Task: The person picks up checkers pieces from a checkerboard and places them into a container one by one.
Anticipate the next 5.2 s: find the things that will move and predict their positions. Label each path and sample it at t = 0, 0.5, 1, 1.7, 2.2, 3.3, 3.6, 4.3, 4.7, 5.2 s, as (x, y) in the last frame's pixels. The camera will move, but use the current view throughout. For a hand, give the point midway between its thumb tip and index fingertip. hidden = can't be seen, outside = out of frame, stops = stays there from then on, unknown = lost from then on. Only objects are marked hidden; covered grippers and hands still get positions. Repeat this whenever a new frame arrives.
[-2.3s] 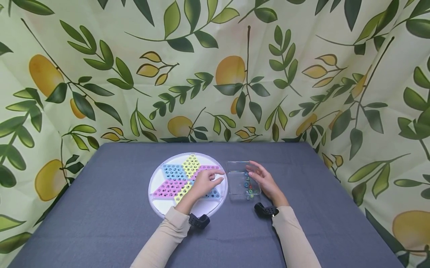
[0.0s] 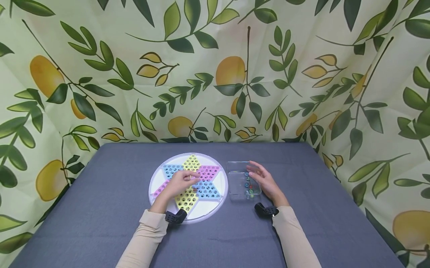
small glass marble: hidden hidden hidden (195, 191) (195, 191) (202, 186) (204, 183) (216, 180) (223, 180) (228, 181)
left hand: (201, 180) (198, 183) (198, 188) (197, 193) (196, 194) (205, 189) (207, 187) (218, 183) (226, 182) (230, 183)

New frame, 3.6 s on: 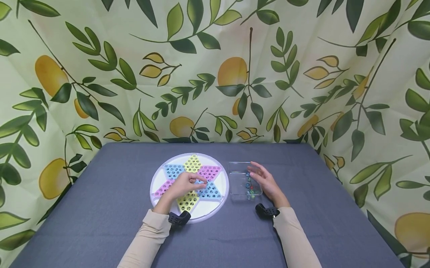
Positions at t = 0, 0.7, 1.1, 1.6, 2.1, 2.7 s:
small glass marble: (206, 183) (217, 180) (225, 180) (229, 181) (232, 182) (233, 183)
left hand: (208, 187) (220, 183) (227, 182) (232, 183) (235, 184) (236, 186)

